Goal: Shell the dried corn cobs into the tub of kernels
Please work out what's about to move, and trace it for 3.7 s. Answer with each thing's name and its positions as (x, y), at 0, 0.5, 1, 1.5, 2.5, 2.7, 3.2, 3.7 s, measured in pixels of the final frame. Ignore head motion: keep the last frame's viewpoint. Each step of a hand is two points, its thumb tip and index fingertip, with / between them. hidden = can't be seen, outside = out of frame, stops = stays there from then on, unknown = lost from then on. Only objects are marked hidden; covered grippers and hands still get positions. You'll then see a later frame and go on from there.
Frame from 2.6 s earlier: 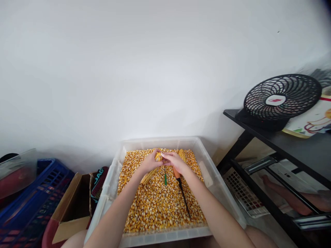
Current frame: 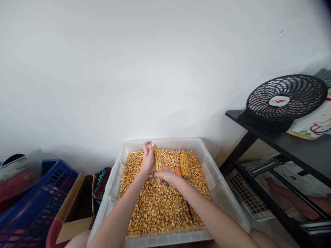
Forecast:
right hand: (153, 177)/(153, 161) (153, 176)/(153, 167) (156, 178)/(152, 172) (157, 180)/(153, 176) (154, 171)/(154, 163) (154, 171)/(154, 165) stops

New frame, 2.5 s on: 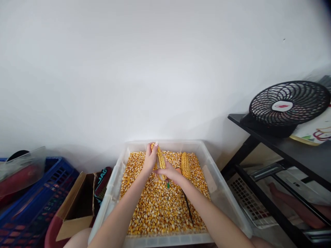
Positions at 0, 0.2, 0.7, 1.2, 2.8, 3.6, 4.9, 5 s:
partly shelled yellow corn cob: (160, 161) (161, 162) (161, 162) (160, 163) (160, 162) (160, 156) (163, 154) (163, 154)
left hand: (156, 145)/(158, 144) (158, 146)/(157, 143) (158, 145)/(159, 142) (156, 144)/(158, 142) (158, 145)/(158, 145) (160, 146)/(158, 143) (166, 155)/(164, 145) (166, 155)/(164, 144)
right hand: (155, 171)/(155, 164) (155, 171)/(155, 166) (156, 171)/(156, 166) (155, 172)/(155, 167) (156, 164)/(155, 162) (155, 168)/(157, 158) stops

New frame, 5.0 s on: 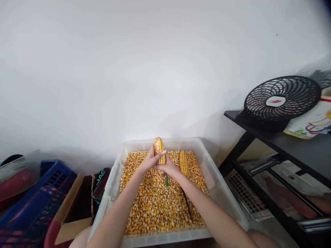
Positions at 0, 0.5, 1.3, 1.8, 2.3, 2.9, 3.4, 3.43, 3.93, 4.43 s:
partly shelled yellow corn cob: (160, 154) (163, 155) (173, 161) (176, 165) (176, 164) (177, 162) stops
left hand: (164, 154)/(161, 143) (164, 153)/(164, 141) (174, 156)/(176, 157) (177, 160)/(179, 159) (141, 146)/(143, 140) (162, 153)/(162, 153) (178, 164)/(179, 160) (178, 164)/(179, 159) (182, 168)/(180, 159) (179, 166)/(176, 159)
right hand: (155, 167)/(157, 157) (158, 167)/(157, 166) (173, 145)/(175, 145) (177, 147)/(179, 150) (178, 144)/(179, 148) (180, 143)/(180, 147) stops

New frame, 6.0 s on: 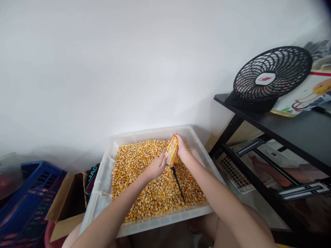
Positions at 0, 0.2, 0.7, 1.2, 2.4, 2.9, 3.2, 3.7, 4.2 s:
partly shelled yellow corn cob: (172, 150) (170, 150) (171, 151) (170, 151) (165, 152) (166, 153) (166, 155) (154, 148) (153, 149)
left hand: (167, 156)/(168, 150) (170, 158)/(167, 152) (170, 160)/(167, 151) (169, 159)/(167, 151) (170, 158)/(166, 156) (169, 158)/(168, 153) (168, 158)/(168, 156) (154, 145)/(155, 146) (149, 144)/(153, 149)

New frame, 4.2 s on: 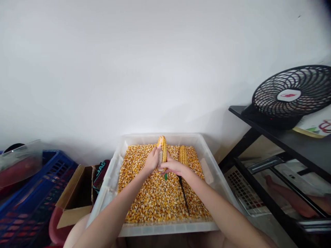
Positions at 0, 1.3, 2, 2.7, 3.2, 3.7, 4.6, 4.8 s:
partly shelled yellow corn cob: (162, 152) (157, 155) (155, 158) (156, 158) (157, 160) stops
left hand: (159, 147)/(162, 152) (153, 146)/(157, 147) (147, 142)/(152, 148) (145, 141)/(151, 145) (147, 141)/(153, 145) (152, 143)/(155, 146) (157, 145)/(157, 144) (150, 141)/(157, 144)
right hand: (159, 168)/(158, 153) (155, 171)/(160, 151) (156, 172)/(157, 154) (157, 171)/(158, 151) (161, 171)/(155, 154) (162, 172)/(154, 157) (164, 171)/(154, 165) (164, 172)/(154, 166)

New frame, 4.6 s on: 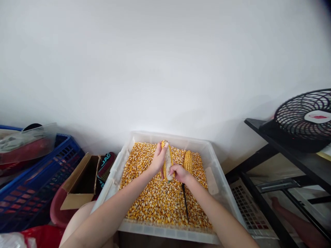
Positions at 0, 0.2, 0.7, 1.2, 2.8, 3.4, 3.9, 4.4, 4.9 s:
left hand: (168, 145)/(167, 144) (161, 141)/(167, 145) (162, 143)/(165, 148) (165, 143)/(173, 144) (161, 140)/(163, 142) (168, 147)/(167, 139) (169, 148)/(166, 143) (164, 141)/(168, 142) (168, 145)/(169, 144)
right hand: (170, 172)/(160, 165) (169, 173)/(161, 166) (168, 174)/(160, 168) (175, 174)/(165, 173) (162, 159)/(164, 150) (167, 159)/(165, 149) (166, 159)/(166, 148) (168, 155)/(165, 148) (168, 155)/(167, 147)

